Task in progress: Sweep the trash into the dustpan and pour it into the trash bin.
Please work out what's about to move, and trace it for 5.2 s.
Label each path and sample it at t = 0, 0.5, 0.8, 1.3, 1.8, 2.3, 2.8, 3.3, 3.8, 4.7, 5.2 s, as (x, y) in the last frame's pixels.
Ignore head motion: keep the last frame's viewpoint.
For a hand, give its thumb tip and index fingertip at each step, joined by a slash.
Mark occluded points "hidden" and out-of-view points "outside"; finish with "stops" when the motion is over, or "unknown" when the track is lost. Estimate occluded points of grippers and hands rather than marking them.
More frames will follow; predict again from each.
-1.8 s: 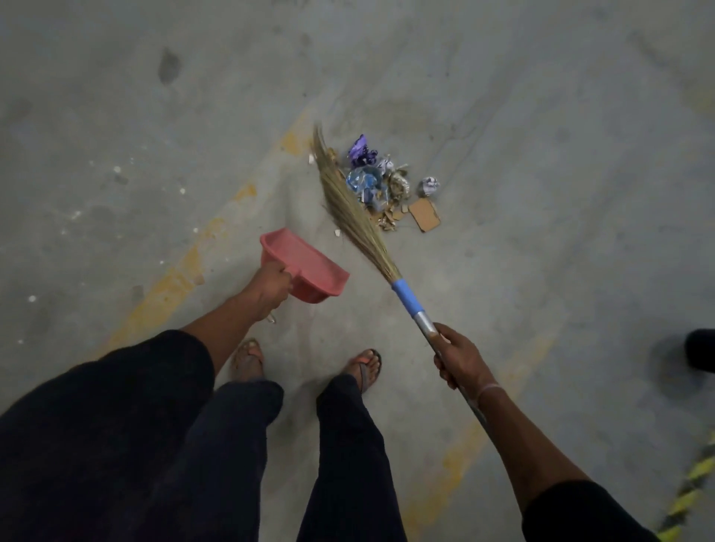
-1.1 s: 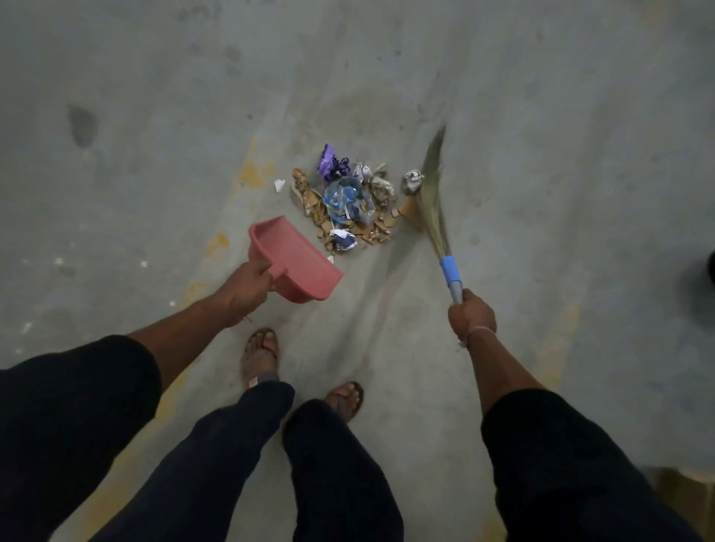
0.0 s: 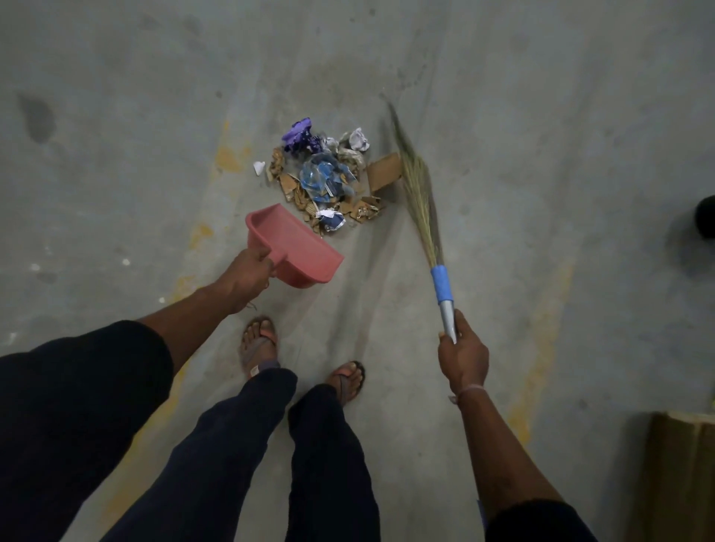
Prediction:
grass broom with blue handle: (438, 264) (423, 196) (397, 187) (414, 201) (390, 227) (382, 263) (389, 224) (359, 242) (379, 262) (554, 336) outside
red plastic dustpan: (294, 246) (265, 223) (277, 214) (271, 225) (291, 215) (288, 228) (277, 229) (259, 234) (279, 227) (451, 245) (686, 256)
crumpled purple wrapper: (301, 137) (301, 137) (301, 137) (301, 137) (292, 134) (263, 162) (261, 163) (251, 171) stops
crumpled blue and clear plastic bag: (325, 178) (325, 178) (325, 178) (325, 178) (320, 173) (268, 196) (264, 195) (248, 203) (257, 199) (389, 181) (561, 173)
crumpled white paper ball: (357, 141) (357, 141) (357, 141) (357, 141) (329, 167) (296, 197) (296, 175) (273, 198) (290, 198) (483, 195) outside
crumpled brown paper wad: (351, 161) (351, 161) (351, 161) (351, 161) (326, 188) (301, 214) (306, 210) (287, 220) (302, 225) (416, 229) (535, 241)
navy and white paper scrap: (330, 220) (330, 220) (330, 220) (330, 220) (344, 225) stops
small crumpled cardboard scrap: (277, 161) (277, 161) (277, 161) (277, 161) (274, 165) hidden hidden hidden hidden (284, 175) (284, 175)
left hand: (273, 258)/(279, 255) (243, 237)/(244, 233) (248, 233)/(252, 228) (222, 242)/(231, 234) (260, 236)/(266, 228) (261, 246)/(263, 238) (245, 249)/(248, 241) (226, 255)/(230, 246) (250, 263)/(250, 256) (393, 308)/(390, 288) (601, 302)/(589, 280)
right hand: (445, 336)/(457, 313) (436, 255)/(450, 240) (421, 238)/(426, 219) (434, 255)/(438, 232) (421, 272)/(417, 245) (417, 313)/(413, 282) (416, 280)/(415, 250) (401, 283)/(393, 255) (415, 318)/(409, 286) (585, 456)/(583, 393) (711, 516)/outside

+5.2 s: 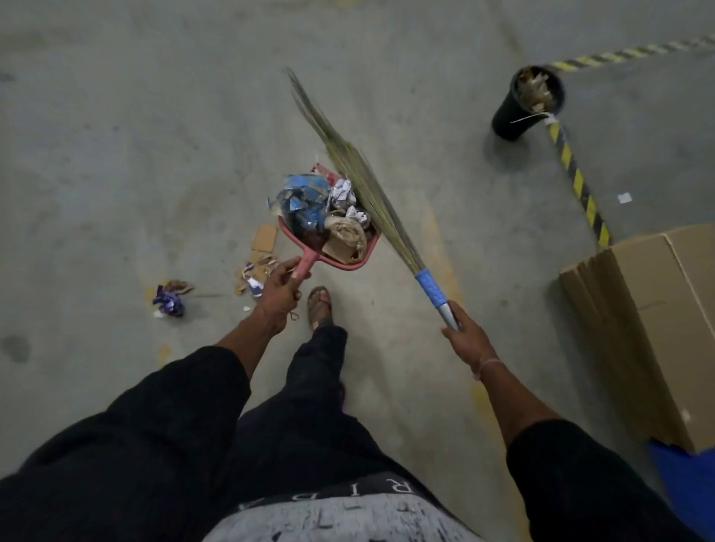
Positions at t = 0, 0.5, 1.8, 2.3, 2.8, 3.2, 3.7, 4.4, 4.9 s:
grass broom with blue handle: (420, 269) (489, 194) (609, 100) (597, 105) (584, 104) (592, 100) (581, 103) (573, 99) (607, 62)
red plastic dustpan: (327, 227) (422, 131) (573, 44) (561, 64) (560, 58) (565, 49) (565, 45) (559, 46) (574, 21)
crumpled blue and clear plastic bag: (303, 202) (394, 117) (531, 66) (522, 85) (514, 84) (528, 79) (522, 83) (513, 89) (513, 89)
crumpled white paper ball: (342, 194) (439, 107) (585, 33) (568, 60) (593, 41) (588, 45) (582, 50) stops
crumpled brown paper wad: (345, 232) (437, 137) (595, 31) (578, 54) (585, 50) (591, 47) (599, 42) (594, 49) hidden
left hand: (301, 271)/(300, 262) (385, 164)/(386, 158) (549, 54)/(548, 55) (544, 63)/(540, 67) (554, 50)/(548, 58) (567, 41)/(557, 48) (567, 38)/(561, 41) (559, 37)/(552, 38) (575, 11)/(562, 17)
right hand: (444, 330)/(449, 304) (499, 248)/(503, 233) (619, 128)/(621, 125) (607, 129)/(611, 127) (601, 123)/(601, 123) (604, 121)/(606, 120) (597, 124)/(597, 124) (585, 119)/(580, 121) (623, 82)/(615, 87)

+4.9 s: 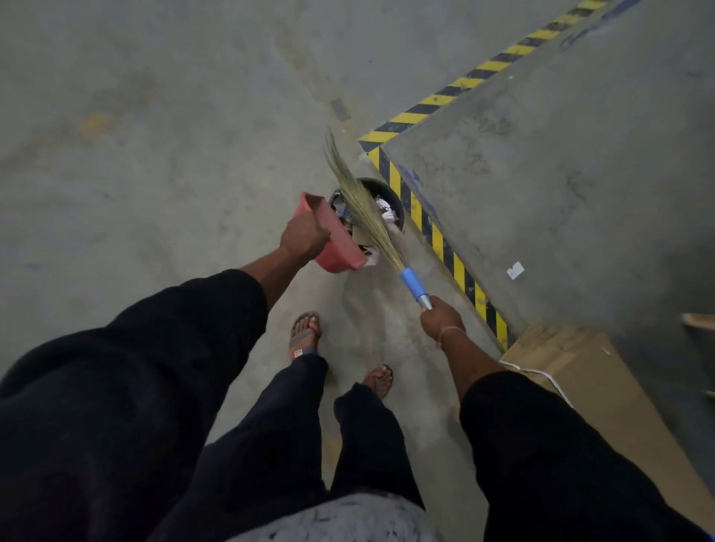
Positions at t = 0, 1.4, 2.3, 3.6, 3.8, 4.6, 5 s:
grass broom with blue handle: (403, 268) (494, 290) (295, 504) outside outside outside outside
red plastic dustpan: (333, 238) (342, 316) outside outside outside outside outside
left hand: (327, 231)/(317, 230) (333, 326)/(326, 330) outside outside outside outside outside
right hand: (425, 312)/(422, 303) (522, 297)/(546, 323) (357, 496)/(368, 507) outside outside outside outside

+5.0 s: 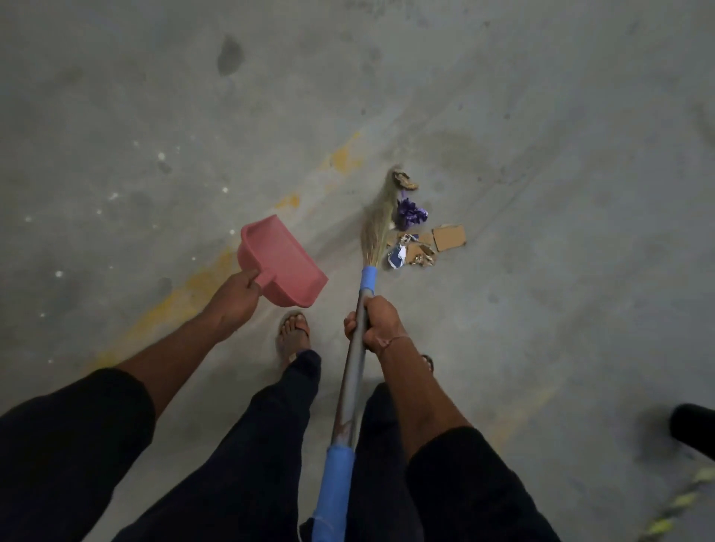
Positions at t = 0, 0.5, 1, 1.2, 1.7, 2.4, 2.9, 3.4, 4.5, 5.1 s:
grass broom with blue handle: (370, 267) (387, 244) (451, 295) (486, 314) (511, 289) (476, 308) (464, 317) (444, 331) (432, 349) (427, 342)
red plastic dustpan: (281, 263) (314, 269) (370, 300) (389, 303) (404, 307) (368, 295) (380, 287) (387, 277) (340, 296) (325, 293)
crumpled purple wrapper: (410, 212) (428, 220) (457, 241) (445, 235) (427, 227) (427, 227) (427, 227) (394, 234) (334, 242) (321, 239)
flat rectangular cardboard piece: (449, 237) (449, 237) (449, 237) (449, 237) (449, 237) (449, 237) (430, 243) (394, 252) (339, 269) (327, 268)
navy and white paper scrap: (397, 256) (397, 256) (396, 263) (401, 260) (401, 260) (401, 260) (401, 260) (381, 267) (321, 289) (310, 288)
small white paper scrap: (427, 247) (427, 247) (427, 247) (427, 247) (427, 247) (427, 247) (427, 247) (413, 283) hidden (342, 250)
small crumpled cardboard scrap: (404, 180) (448, 210) (448, 210) (448, 210) (448, 210) (448, 210) (441, 215) (409, 223) (341, 240) (341, 240)
left hand: (258, 281)/(263, 273) (290, 284)/(291, 274) (361, 308)/(356, 310) (377, 312)/(374, 311) (397, 311)/(390, 318) (350, 295)/(348, 293) (360, 295)/(359, 290) (362, 289)/(367, 284) (307, 325)/(309, 318) (291, 323)/(293, 316)
right hand: (361, 304)/(358, 306) (381, 282)/(376, 283) (450, 341)/(444, 347) (502, 360)/(497, 373) (518, 335)/(522, 327) (478, 349)/(486, 324) (468, 360)/(474, 333) (457, 375)/(458, 346) (445, 398)/(449, 369) (439, 393)/(443, 363)

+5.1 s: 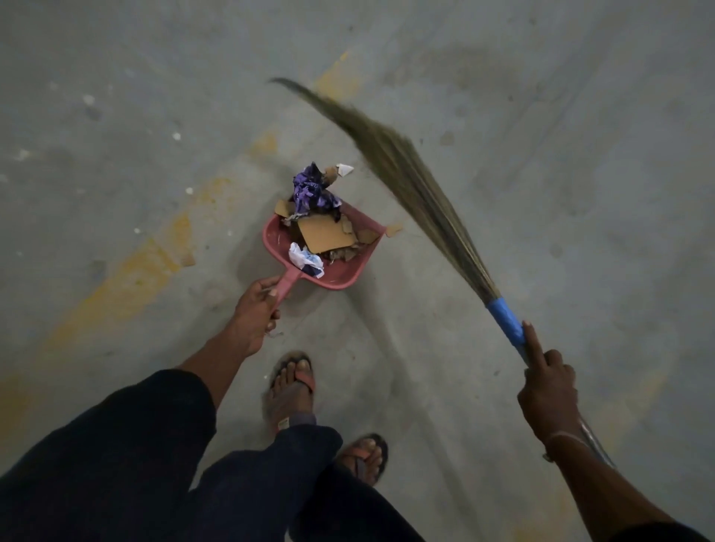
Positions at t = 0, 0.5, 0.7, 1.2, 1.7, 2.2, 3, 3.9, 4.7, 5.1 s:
grass broom with blue handle: (494, 298) (427, 253) (415, 282) (466, 290) (445, 337) (447, 337) (405, 296) (604, 350) outside outside
red plastic dustpan: (324, 242) (280, 245) (285, 233) (323, 231) (338, 266) (328, 251) (276, 247) (409, 187) outside outside
crumpled purple wrapper: (314, 191) (280, 202) (286, 191) (315, 192) (340, 228) (314, 227) (268, 227) (365, 158) outside outside
flat rectangular cardboard piece: (326, 234) (287, 239) (298, 228) (332, 231) (346, 268) (337, 266) (293, 262) (406, 217) outside outside
navy and white paper scrap: (306, 260) (263, 261) (274, 249) (310, 250) (321, 280) (313, 273) (266, 270) (363, 226) outside outside
small white paper scrap: (344, 170) (338, 168) (299, 195) (333, 196) (363, 196) (336, 205) (292, 219) hidden hidden hidden
small crumpled cardboard scrap: (330, 175) (330, 175) (299, 185) (328, 182) (363, 216) (330, 217) (275, 213) (416, 120) outside outside
left hand: (276, 292)/(279, 282) (225, 280)/(230, 272) (232, 264)/(240, 254) (273, 267)/(278, 261) (279, 287)/(285, 280) (278, 297)/(280, 289) (222, 292)/(227, 281) (316, 266)/(325, 255) outside outside
right hand: (529, 379)/(531, 325) (460, 309)/(454, 269) (463, 333)/(447, 294) (493, 360)/(493, 315) (470, 404)/(471, 361) (474, 408)/(473, 362) (449, 345)/(435, 308) (674, 479)/(653, 420) unknown

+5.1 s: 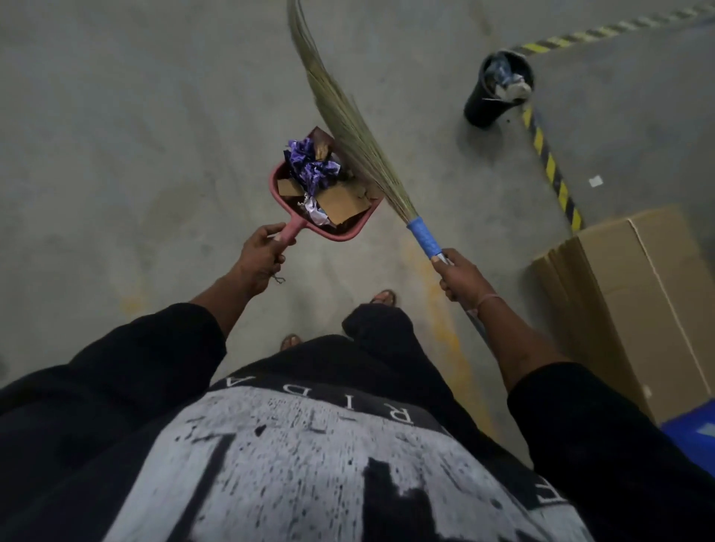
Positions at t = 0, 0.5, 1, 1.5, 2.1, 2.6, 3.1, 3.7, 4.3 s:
grass broom with blue handle: (413, 220) (521, 127) (585, 64) (585, 50) (566, 72) (573, 67) (560, 84) (565, 85) (560, 89)
red plastic dustpan: (325, 189) (447, 90) (515, 30) (526, 36) (523, 47) (529, 36) (529, 33) (534, 25) (537, 19)
crumpled purple wrapper: (309, 165) (428, 77) (501, 22) (518, 24) (513, 36) (522, 27) (556, 2) stops
flat rectangular cardboard piece: (342, 203) (452, 113) (518, 49) (533, 43) (528, 52) (537, 41) (563, 20) stops
navy and white paper scrap: (314, 210) (432, 108) (501, 43) (516, 45) (518, 49) (529, 36) (532, 35) (542, 28) hidden
small crumpled cardboard scrap: (322, 151) (443, 65) (513, 13) (525, 19) hidden hidden hidden hidden hidden
left hand: (285, 241)/(285, 231) (400, 125)/(403, 119) (471, 53)/(473, 50) (493, 50)/(494, 50) (507, 45)/(502, 52) (522, 30)/(516, 38) (528, 24)/(522, 31) (531, 13)/(527, 18) (537, 6)/(534, 11)
right hand: (436, 259)/(434, 261) (533, 166)/(529, 172) (594, 90)/(588, 104) (594, 69)/(589, 77) (581, 86)/(580, 91) (587, 81)/(585, 85) (575, 100)/(575, 103) (576, 100)/(575, 106) (573, 104)/(572, 109)

